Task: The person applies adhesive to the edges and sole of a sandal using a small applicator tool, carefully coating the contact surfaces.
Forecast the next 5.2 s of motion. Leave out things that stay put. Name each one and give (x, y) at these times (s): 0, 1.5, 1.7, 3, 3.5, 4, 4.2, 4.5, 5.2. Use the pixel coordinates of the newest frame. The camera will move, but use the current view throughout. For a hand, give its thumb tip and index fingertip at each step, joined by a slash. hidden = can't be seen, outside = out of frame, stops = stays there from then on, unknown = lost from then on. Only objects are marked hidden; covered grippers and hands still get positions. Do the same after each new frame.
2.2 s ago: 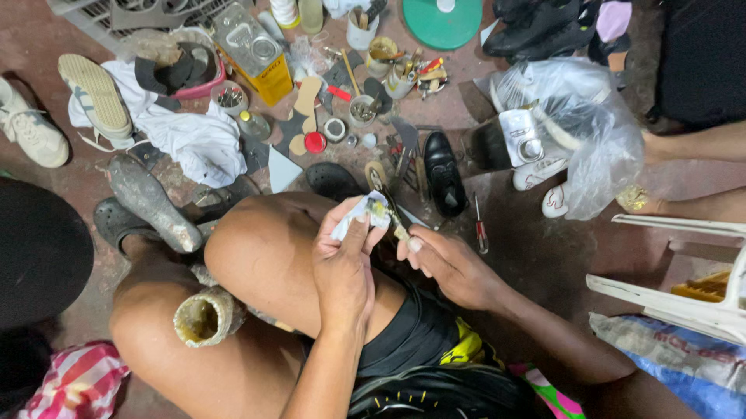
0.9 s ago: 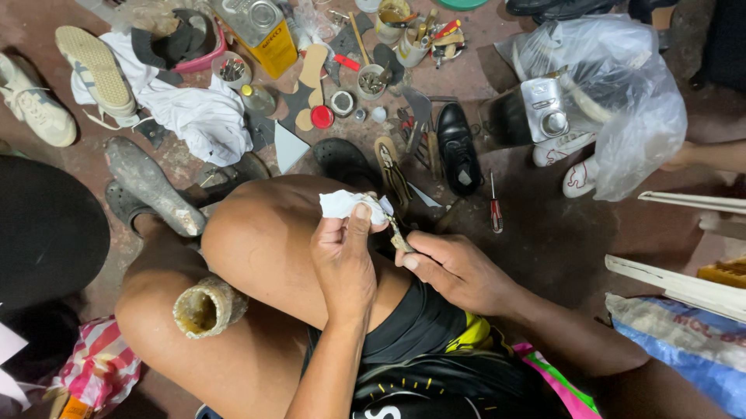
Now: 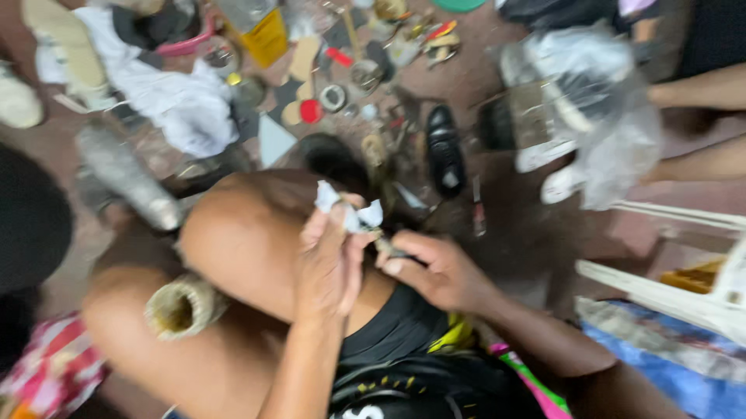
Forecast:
glue-crusted toothbrush applicator: (386, 248) (383, 270) (394, 253) (420, 254) (414, 241) (401, 254) (427, 223) (414, 207) (397, 189)
white wiping scrap: (349, 209) (361, 238) (363, 219) (370, 251) (369, 243) (364, 237) (374, 236) (409, 233) hidden
left hand: (338, 207)/(348, 199) (328, 222)/(345, 225) (325, 228)/(349, 214) (377, 241)/(369, 239) (351, 233)/(374, 225) (360, 240)/(363, 239) (368, 245)/(370, 244) (407, 244)/(398, 222) outside/(150, 415)
right hand: (387, 265)/(383, 264) (395, 280)/(385, 301) (405, 256)/(392, 276) (428, 266)/(423, 254) (428, 246)/(416, 247) (417, 252)/(403, 264) (440, 221)/(420, 235) (408, 236)/(409, 223) (433, 215)/(437, 207)

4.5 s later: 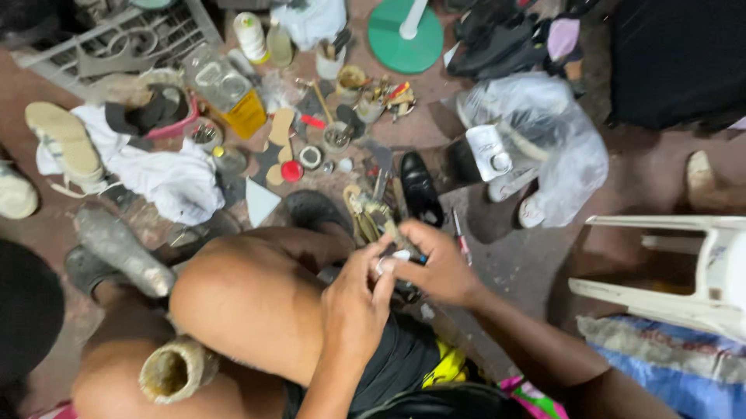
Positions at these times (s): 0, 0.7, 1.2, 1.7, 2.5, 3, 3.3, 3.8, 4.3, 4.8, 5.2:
glue-crusted toothbrush applicator: (394, 236) (377, 221) (365, 210) (308, 249) (304, 255) (169, 400) outside outside outside outside (192, 398)
beige buckled thong sandal: hidden hidden (171, 413) (171, 413) (177, 410) outside outside outside outside outside outside
left hand: (391, 270)/(381, 250) outside outside outside outside outside outside outside outside outside outside
right hand: (391, 264)/(391, 252) (410, 246)/(413, 239) (376, 223)/(376, 228) (314, 275)/(325, 274) (301, 276)/(318, 275) outside/(161, 409) outside outside outside outside (203, 416)/(215, 401)

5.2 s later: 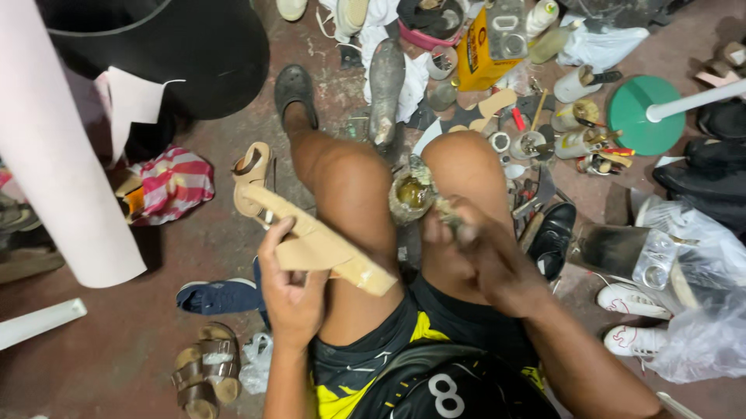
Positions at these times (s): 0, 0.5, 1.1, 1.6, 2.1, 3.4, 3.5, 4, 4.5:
glue-crusted toothbrush applicator: (444, 211) (458, 190) (455, 175) (507, 252) (506, 261) (452, 276) (447, 273) (443, 270) (451, 278)
beige buckled thong sandal: (321, 242) (331, 249) (329, 250) (320, 221) (327, 221) (327, 229) (328, 227) stops
left hand: (327, 258)/(288, 219) (341, 271)/(294, 232) (337, 267)/(295, 232) (332, 253)/(286, 204) (342, 246)/(291, 201) (357, 250)/(293, 218) (357, 252)/(294, 217) (356, 251)/(291, 213) (344, 246)/(280, 205)
right hand: (455, 227)/(442, 228) (493, 238)/(487, 216) (476, 174)/(461, 165) (531, 254)/(515, 240) (533, 286)/(527, 260) (478, 296)/(461, 263) (474, 295)/(456, 263) (471, 297)/(455, 265) (478, 303)/(464, 273)

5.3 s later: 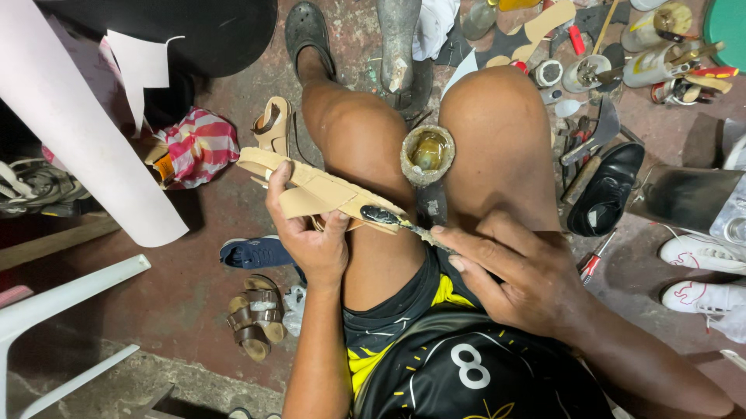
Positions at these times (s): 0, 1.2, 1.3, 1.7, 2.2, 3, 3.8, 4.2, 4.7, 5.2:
glue-crusted toothbrush applicator: (431, 237) (436, 247) (443, 242) (411, 228) (420, 229) (415, 231) (410, 222) (498, 173) (422, 147) (502, 144)
beige buckled thong sandal: (321, 192) (318, 183) (317, 182) (313, 179) (310, 176) (312, 173) (312, 164) (290, 192) (328, 197) (345, 193)
left hand: (347, 211)/(284, 170) (318, 188)/(277, 151) (318, 189)/(277, 150) (315, 183)/(278, 147) (311, 179)/(279, 146) (309, 173)/(280, 141) (306, 166)/(286, 136) (270, 197)/(236, 158) (319, 249)/(289, 178) (341, 235)/(299, 179)
right hand: (460, 263)/(440, 231) (460, 268)/(444, 237) (462, 263)/(449, 232) (433, 249)/(423, 219) (443, 253)/(432, 222) (435, 254)/(425, 222) (429, 245)/(417, 216) (529, 204)/(533, 175) (435, 143)/(452, 133) (543, 127)/(522, 127)

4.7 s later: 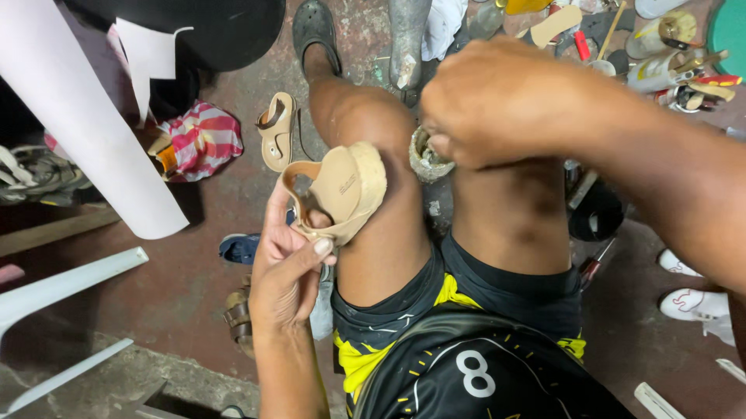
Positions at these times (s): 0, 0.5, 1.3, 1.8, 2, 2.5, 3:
glue-crusted toothbrush applicator: (434, 144) (513, 144) (561, 218) (459, 228) (444, 222) (458, 209) (449, 225)
beige buckled thong sandal: (336, 192) (352, 189) (346, 217) (354, 217) stops
left hand: (326, 245)/(295, 172) (347, 231)/(305, 173) (322, 241)/(259, 173) (333, 233)/(297, 173) (334, 235)/(301, 176) (334, 232)/(307, 176) (339, 235)/(309, 177)
right hand: (447, 140)/(464, 131) (556, 129)/(534, 128) (604, 229)/(585, 199) (500, 238)/(482, 214) (480, 232)/(463, 210) (490, 215)/(475, 196) (489, 231)/(471, 213)

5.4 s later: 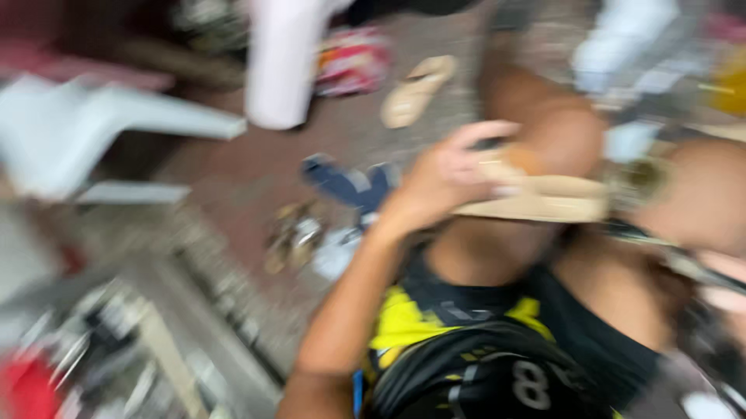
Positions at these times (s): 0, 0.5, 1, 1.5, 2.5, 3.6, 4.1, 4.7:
glue-crusted toothbrush applicator: hidden (660, 258) (668, 245) (656, 227) (669, 235) (672, 226) (645, 225) (660, 236)
beige buckled thong sandal: (534, 194) (543, 184) (553, 184) (555, 182) (551, 184) (549, 183) (547, 180) (550, 186)
left hand: (502, 194)/(510, 128) (524, 180)/(520, 117) (539, 182)/(529, 110) (542, 180)/(535, 110) (540, 180)/(532, 112) (542, 178)/(534, 110) (534, 174)/(527, 106) (531, 180)/(532, 107)

